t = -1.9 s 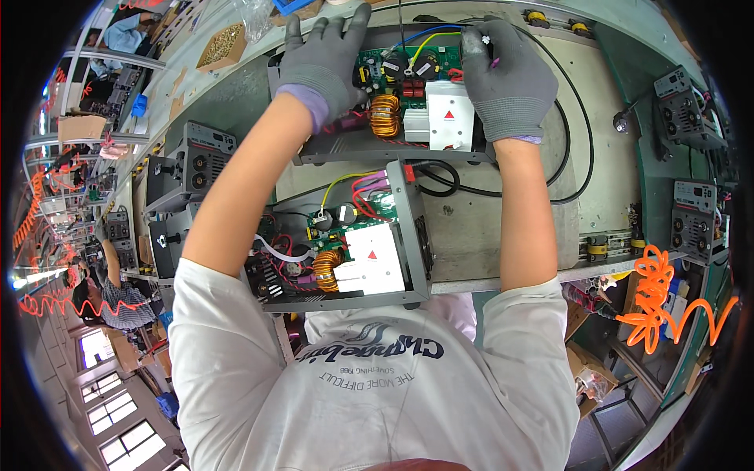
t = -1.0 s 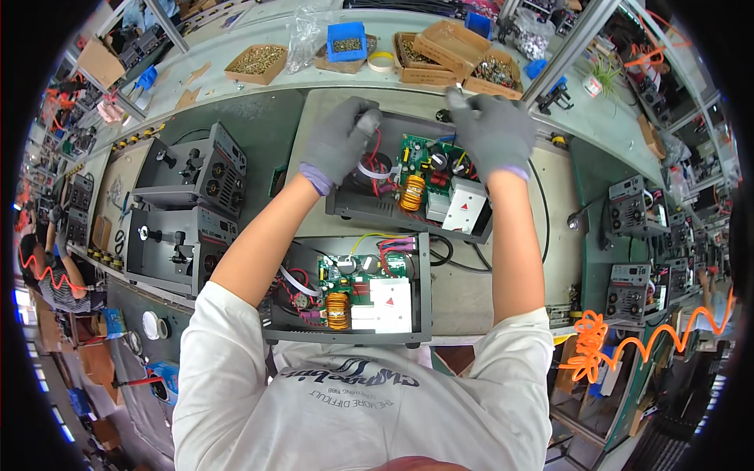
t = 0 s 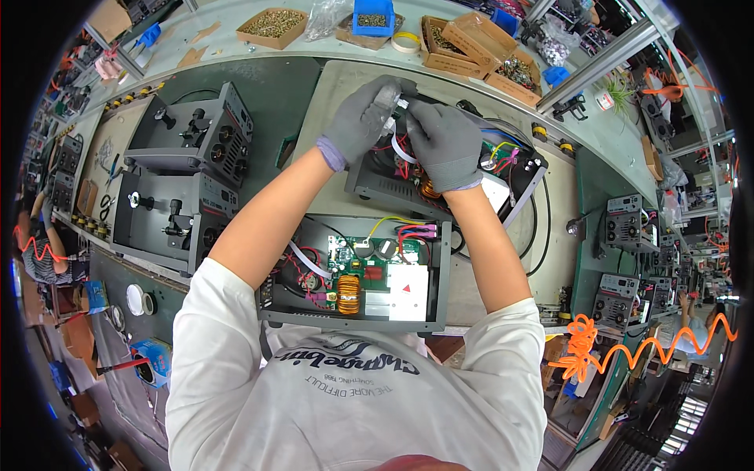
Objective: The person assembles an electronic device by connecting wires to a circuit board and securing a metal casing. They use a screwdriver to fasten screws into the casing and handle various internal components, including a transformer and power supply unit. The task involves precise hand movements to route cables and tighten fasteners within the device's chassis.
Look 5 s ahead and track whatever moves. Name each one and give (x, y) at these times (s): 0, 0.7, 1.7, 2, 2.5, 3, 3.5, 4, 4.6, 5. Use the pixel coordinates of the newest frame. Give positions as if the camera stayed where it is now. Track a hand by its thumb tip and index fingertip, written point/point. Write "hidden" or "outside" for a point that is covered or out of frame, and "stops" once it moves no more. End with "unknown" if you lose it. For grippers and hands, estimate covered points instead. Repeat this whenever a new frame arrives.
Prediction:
left hand: (395, 90)/(405, 87) (399, 100)/(399, 93) (485, 143)/(499, 139) (487, 137)/(518, 126) (492, 139)/(492, 129) (496, 146)/(494, 123) (481, 173)/(481, 116) (480, 183)/(482, 122) stops
right hand: (412, 118)/(415, 110) (421, 131)/(425, 124) (518, 146)/(520, 139) (523, 160)/(526, 154) (509, 155)/(506, 142) (512, 161)/(508, 149) (504, 163)/(507, 159) (502, 164)/(506, 161) (507, 158)/(505, 152) (503, 152)/(506, 148)

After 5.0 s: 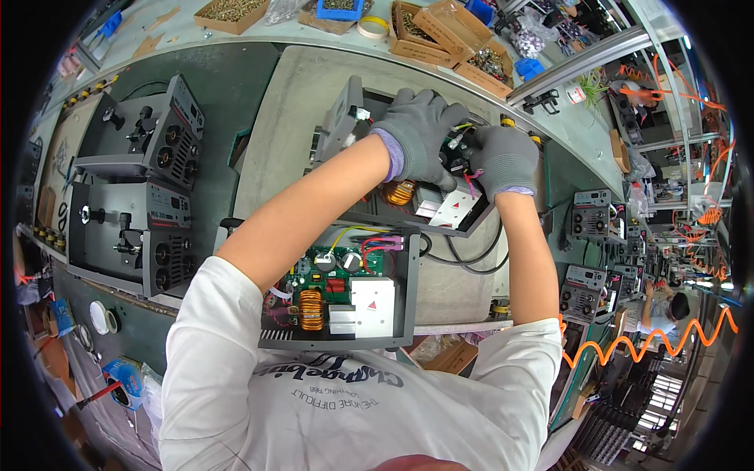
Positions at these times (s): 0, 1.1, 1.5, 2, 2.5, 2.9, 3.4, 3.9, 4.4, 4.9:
left hand: (445, 182)/(451, 116) (437, 129)/(438, 121) (455, 128)/(453, 105) (496, 156)/(510, 144) (477, 162)/(474, 154) (482, 160)/(475, 153) (485, 164)/(482, 157) (485, 166)/(485, 158) (482, 166)/(479, 160) (480, 168)/(479, 161)
right hand: (474, 149)/(476, 144) (515, 155)/(511, 145) (510, 155)/(508, 144) (480, 186)/(485, 161) (485, 198)/(484, 180) stops

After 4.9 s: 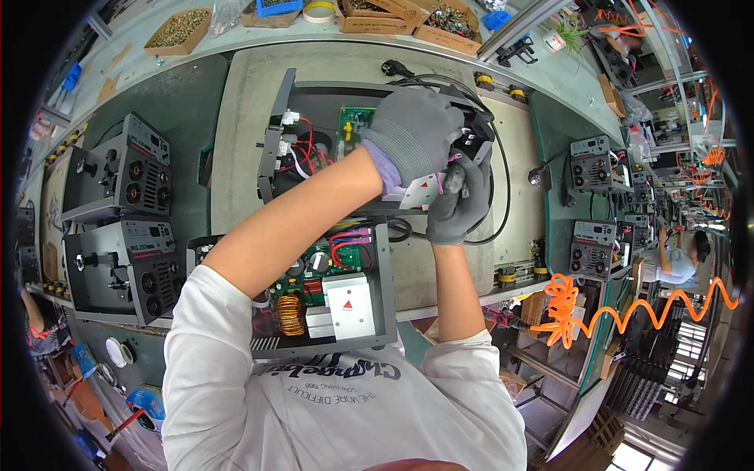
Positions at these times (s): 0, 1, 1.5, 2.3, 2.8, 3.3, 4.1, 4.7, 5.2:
open grey welder chassis with circuit board: (368, 150) (369, 151) (369, 134) stops
left hand: (449, 132)/(448, 124) (447, 144)/(460, 135) (435, 115)/(438, 105) (439, 96)/(435, 87) (444, 104)/(438, 93) (438, 98)/(437, 91) (428, 94)/(423, 81) (442, 101)/(448, 90) (437, 99)/(442, 90)
right hand: (460, 166)/(456, 150) (467, 160)/(469, 139) (458, 121)/(479, 95) (459, 108)/(471, 91) (456, 117)/(468, 97) (454, 117)/(467, 107) (427, 104)/(460, 77) (474, 108)/(470, 101) (479, 109)/(475, 100)

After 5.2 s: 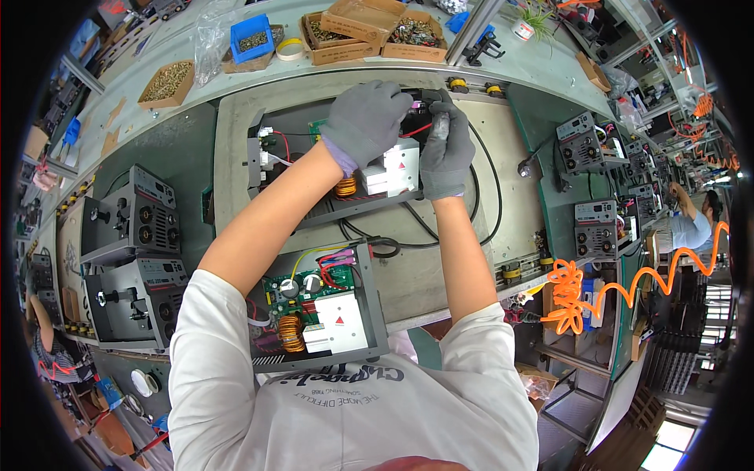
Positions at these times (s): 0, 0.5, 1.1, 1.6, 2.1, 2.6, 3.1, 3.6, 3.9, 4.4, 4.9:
left hand: (401, 112)/(404, 103) (410, 108)/(413, 102) (415, 130)/(418, 113) (408, 118)/(411, 109) (383, 112)/(396, 101) (388, 111)/(396, 102) (403, 105)/(405, 99) (291, 101)/(285, 81) (283, 96)/(278, 94) (298, 83)/(299, 82) (287, 85)/(297, 80)
right hand: (441, 113)/(438, 106) (438, 115)/(434, 107) (433, 122)/(427, 116) (416, 134)/(431, 101) (417, 129)/(430, 100) (415, 129)/(433, 101) (417, 128)/(436, 99) (420, 134)/(438, 103) (397, 195)/(411, 168) (375, 203)/(386, 192) (395, 194)/(397, 186)

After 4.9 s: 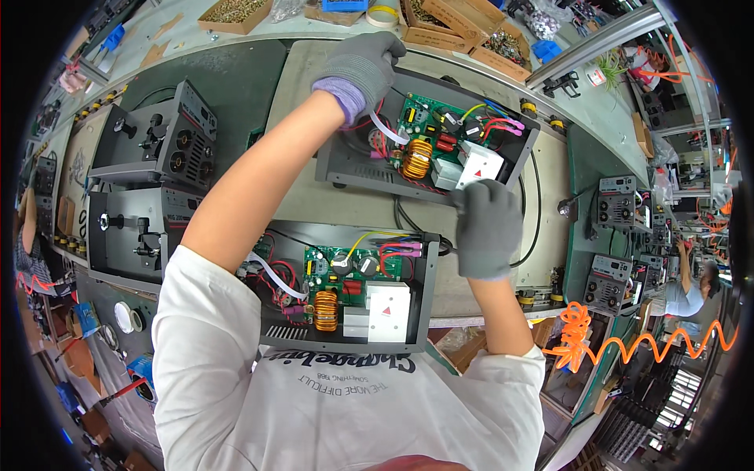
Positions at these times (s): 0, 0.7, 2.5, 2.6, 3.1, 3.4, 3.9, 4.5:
open grey welder chassis with circuit board: (426, 139) (430, 140) (428, 138) (429, 137) (429, 137) (424, 135) (417, 107) (377, 131)
left hand: (387, 52)/(395, 50) (404, 61)/(407, 54) (406, 52)/(417, 54) (405, 51)/(416, 53) (404, 50)/(415, 51) (392, 45)/(404, 50) (378, 19)/(369, 12) outside
right hand: (463, 197)/(469, 190) (443, 170)/(433, 156) (364, 128)/(377, 114) (365, 128)/(376, 113) (355, 125)/(374, 117) (347, 129)/(357, 118) (425, 153)/(425, 133) (410, 170)/(419, 129)

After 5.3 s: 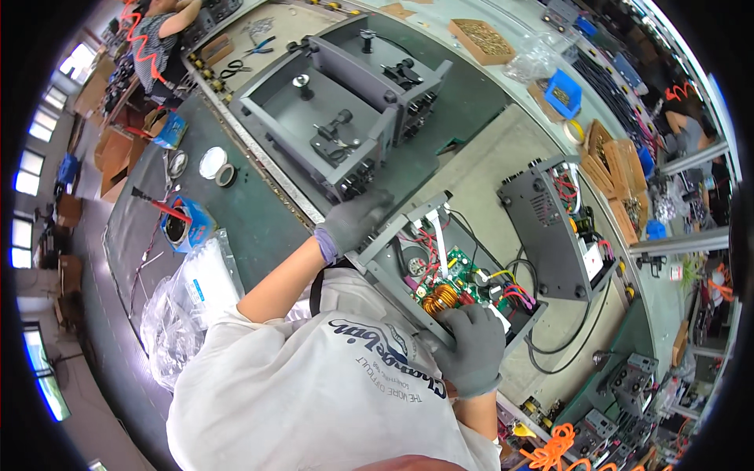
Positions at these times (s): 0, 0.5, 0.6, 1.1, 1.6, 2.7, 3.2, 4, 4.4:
open grey welder chassis with circuit board: (450, 283) (454, 285) (453, 285) (455, 289) (461, 292) (488, 333) (490, 334) (460, 301) (380, 187)
dark green conveyor pallet: (383, 124) (353, 100) (338, 89) (305, 54) (296, 93) stops
beige conveyor pallet: (501, 241) (501, 241) (501, 241) (501, 241) (501, 241) (528, 269) (527, 266) (527, 282) (527, 282)
grey welder with wire feeder: (383, 68) (353, 57) (339, 49) (308, 40) (322, 50) stops
grey welder with wire feeder: (318, 124) (292, 95) (280, 83) (253, 64) (267, 78) stops
left hand: (380, 213)/(388, 196) (348, 166)/(349, 159) (336, 147)/(334, 142) (308, 116)/(301, 113) (416, 211)/(416, 212) (468, 259)/(480, 247) (468, 240)/(476, 237) (431, 192)/(444, 189) (343, 118)/(354, 113)
right hand: (427, 336)/(442, 318) (432, 342)/(447, 323) (433, 343)/(448, 324) (433, 343)/(453, 329) (442, 346)/(461, 337) (542, 359)/(534, 365) (543, 358)/(536, 365) (518, 344)/(524, 337) (460, 280)/(477, 261)

